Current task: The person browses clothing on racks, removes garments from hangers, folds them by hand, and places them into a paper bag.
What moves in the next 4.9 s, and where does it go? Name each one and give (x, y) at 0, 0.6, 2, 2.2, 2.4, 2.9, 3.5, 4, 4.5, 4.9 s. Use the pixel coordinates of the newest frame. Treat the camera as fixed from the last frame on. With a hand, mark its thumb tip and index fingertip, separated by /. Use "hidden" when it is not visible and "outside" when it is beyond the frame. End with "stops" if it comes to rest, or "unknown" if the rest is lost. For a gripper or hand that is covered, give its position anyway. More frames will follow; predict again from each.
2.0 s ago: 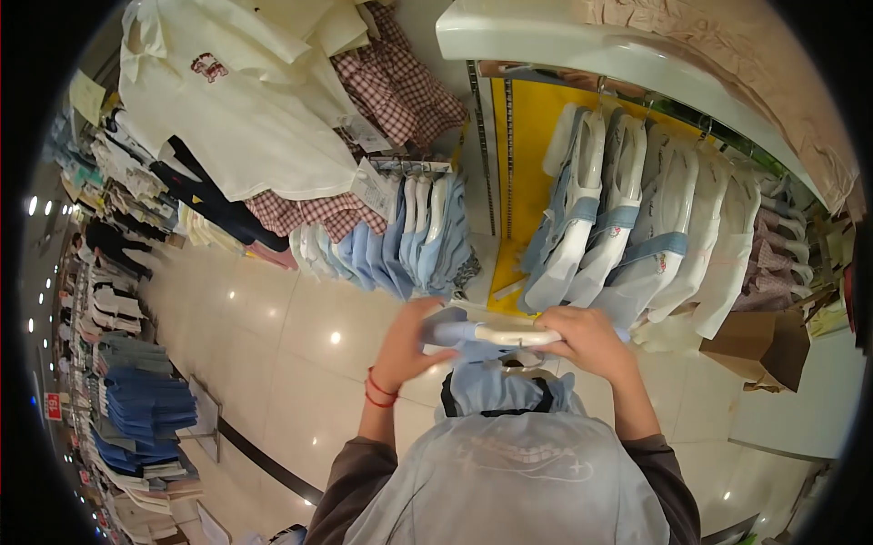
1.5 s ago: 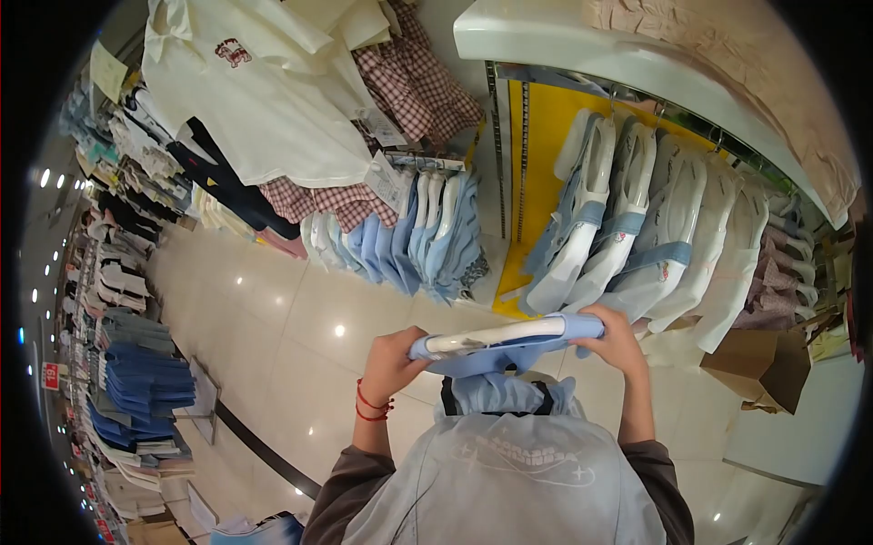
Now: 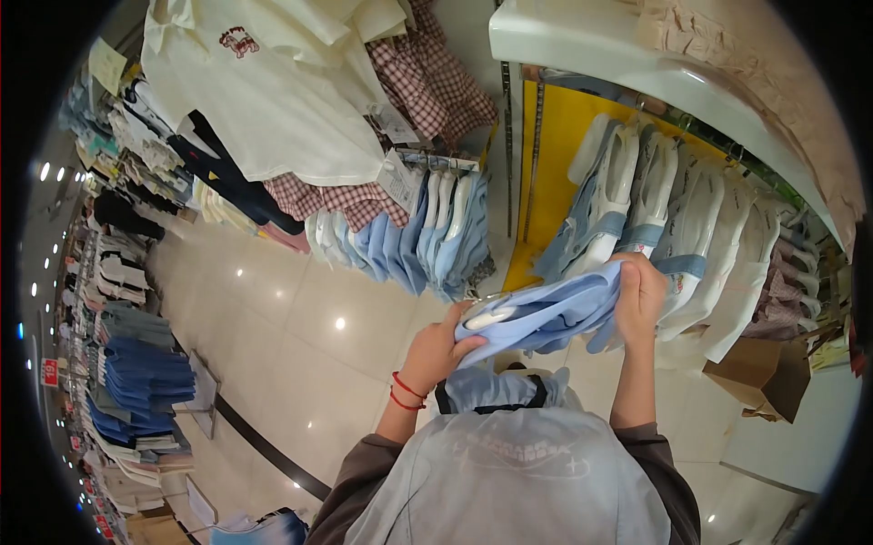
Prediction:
plain periwinkle blue T-shirt: (543, 316) (527, 337) (438, 347) (430, 344) (399, 331) (353, 333) (332, 322) (305, 311) (333, 283) (354, 270)
white plastic hanger: (488, 317) hidden (546, 377) (512, 355) (516, 320) (523, 288) (485, 245) (447, 212) stops
left hand: (486, 342)/(472, 306) (511, 346)/(504, 316) (412, 320)/(403, 299) (404, 324)/(395, 310) (367, 320)/(360, 308) (340, 320)/(332, 311) (309, 315)/(304, 306) (302, 300)/(299, 289) (304, 303)/(301, 274) (313, 297)/(319, 287)
right hand: (627, 261)/(612, 267) (532, 291)/(525, 287) (499, 377)/(495, 368) (504, 358)/(498, 347) (558, 322)/(556, 311) (505, 255)/(508, 232) (464, 202)/(479, 192) (422, 235)/(438, 207) (372, 264)/(369, 254) (388, 226)/(389, 225)

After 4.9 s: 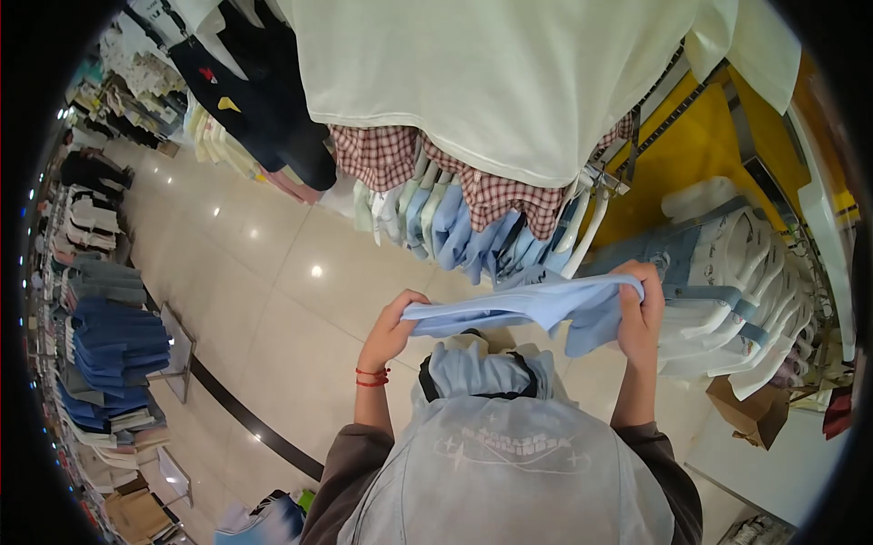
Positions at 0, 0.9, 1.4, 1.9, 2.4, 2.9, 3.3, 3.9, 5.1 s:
plain periwinkle blue T-shirt: (525, 308) (485, 344) (481, 359) (485, 321) (480, 409) (474, 359) (482, 298) (472, 293) (500, 343)
left hand: (416, 315)/(425, 301) (421, 348)/(413, 346) (398, 354)/(392, 363) (402, 326)/(406, 325) (474, 372)/(475, 365) (480, 307)/(470, 289) (464, 307)/(449, 279) (423, 265)/(437, 256) (452, 389)/(453, 379)
right hand: (621, 282)/(618, 280) (553, 340)/(557, 338) (558, 361)/(569, 357) (558, 294)/(553, 288) (522, 375)/(510, 372) (502, 328)/(517, 325) (506, 291)/(521, 275) (523, 286)/(524, 276) (571, 327)/(573, 318)

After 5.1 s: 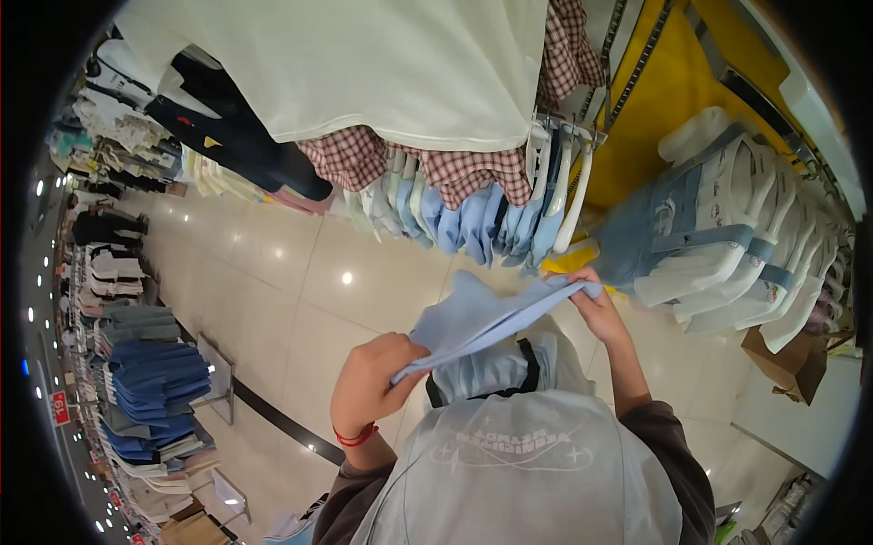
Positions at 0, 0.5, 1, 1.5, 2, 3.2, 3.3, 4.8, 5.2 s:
plain periwinkle blue T-shirt: (480, 319) (491, 335) (479, 312) (475, 338) (508, 285) (469, 291) (475, 296) (481, 333) (496, 317)
left hand: (424, 370)/(423, 359) (456, 295)/(486, 285) (473, 288)/(503, 283) (441, 300)/(473, 292) (449, 308)/(477, 304) (432, 317)/(406, 284) (432, 314)/(411, 282) (462, 365)/(467, 356) (418, 314)/(425, 283)
right hand: (566, 293)/(566, 283) (602, 273)/(591, 264) (597, 274)/(603, 255) (528, 328)/(530, 306) (558, 275)/(530, 272) (537, 303)/(535, 272) (544, 292)/(543, 269) (526, 362)/(524, 319) (519, 320)/(513, 301)

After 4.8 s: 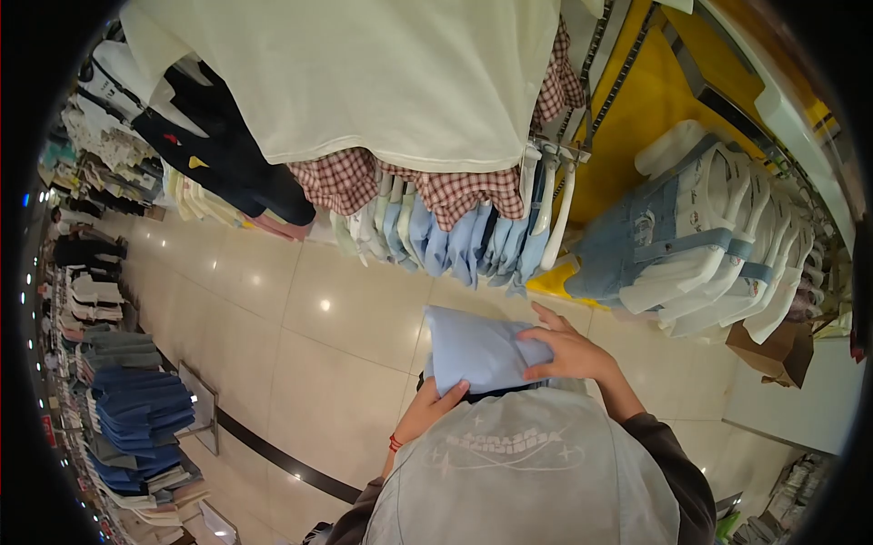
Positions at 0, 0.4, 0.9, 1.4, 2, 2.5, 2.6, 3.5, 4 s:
plain periwinkle blue T-shirt: (482, 350) (494, 334) (527, 325) (533, 325) (656, 367) (716, 429) (718, 435) (815, 357) (802, 353)
left hand: (466, 382)/(469, 373) (423, 334)/(425, 304) (446, 308)/(484, 301) (437, 305)/(478, 282) (607, 349)/(627, 345) (703, 427)/(705, 401) (698, 422)/(700, 399) (783, 385)/(796, 375) (781, 374)/(781, 373)
right hand: (526, 375)/(521, 334) (516, 336)/(509, 318) (538, 319)/(538, 298) (561, 304)/(533, 296) (698, 409)/(678, 364) (705, 453)/(702, 435) (713, 458)/(712, 443) (818, 368)/(821, 366) (800, 361)/(804, 353)

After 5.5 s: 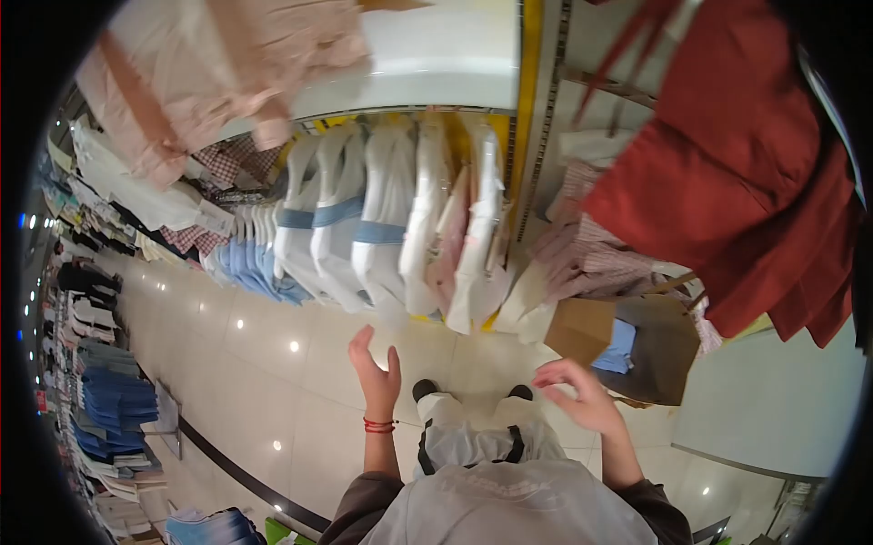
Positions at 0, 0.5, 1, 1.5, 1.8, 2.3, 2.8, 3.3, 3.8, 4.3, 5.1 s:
light blue striped T-shirt with lettering: hidden hidden hidden hidden hidden hidden hidden (268, 261) (263, 256) (258, 268) (250, 270)
white plastic hanger: hidden hidden hidden hidden hidden hidden hidden (271, 226) (258, 226) (260, 261) (246, 233)
denim overalls and white T-shirt set on hanger: (297, 225) (297, 225) (296, 233) (343, 229) (330, 219) (289, 217) (227, 235) (213, 227) (163, 219) stops
left hand: (392, 350)/(370, 330) (317, 262)/(304, 249) (344, 286)/(338, 275) (301, 218)/(277, 201) (335, 225)/(342, 212) (332, 273)/(342, 267) (301, 280)/(309, 286) (275, 259)/(265, 241) (261, 257)/(258, 251) (269, 332)/(269, 316) (250, 316)/(258, 314)
right hand: (545, 395)/(541, 375) (308, 401)/(302, 371) (352, 288)/(366, 266) (399, 279)/(407, 266) (418, 290)/(427, 282) (400, 299)/(409, 292) (381, 306)/(402, 305) (385, 311)/(397, 306) (382, 372)/(390, 370) (246, 311)/(264, 286) (234, 250)/(245, 233)

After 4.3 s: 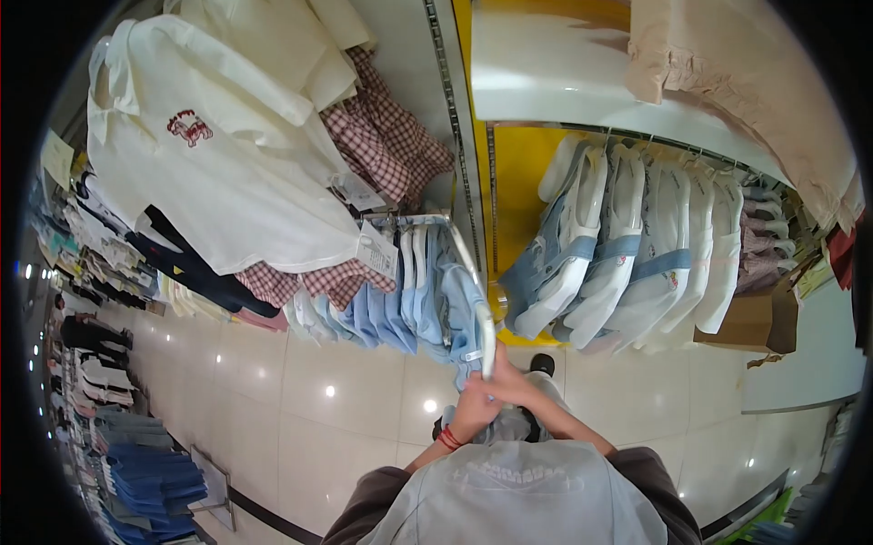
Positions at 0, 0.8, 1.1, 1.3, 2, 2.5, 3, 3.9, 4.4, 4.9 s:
light blue striped T-shirt with lettering: (461, 316) (483, 320) (504, 316) (498, 316) (486, 374) (479, 319) (481, 352) (486, 386) (513, 372) (545, 375)
white plastic hanger: (480, 307) (551, 266) (560, 247) (567, 247) (528, 333) (409, 203) (480, 318) (484, 376) (513, 377) (579, 375)
left hand: (501, 395)/(493, 375) (453, 381)/(457, 377) (424, 381)/(425, 390) (412, 382)/(412, 389) (445, 372)/(432, 340) (374, 278)/(365, 250) (421, 365)/(400, 346) (473, 397)/(452, 378) (503, 398)/(489, 375) (515, 405)/(515, 377)
right hand: (474, 377)/(489, 338) (547, 292)/(542, 267) (564, 268)/(571, 253) (572, 272)/(578, 257) (658, 254)/(591, 241) (538, 367)/(519, 369) (575, 343)/(594, 297) (509, 371)/(509, 358) (549, 313)/(540, 316) (468, 399)/(457, 390)

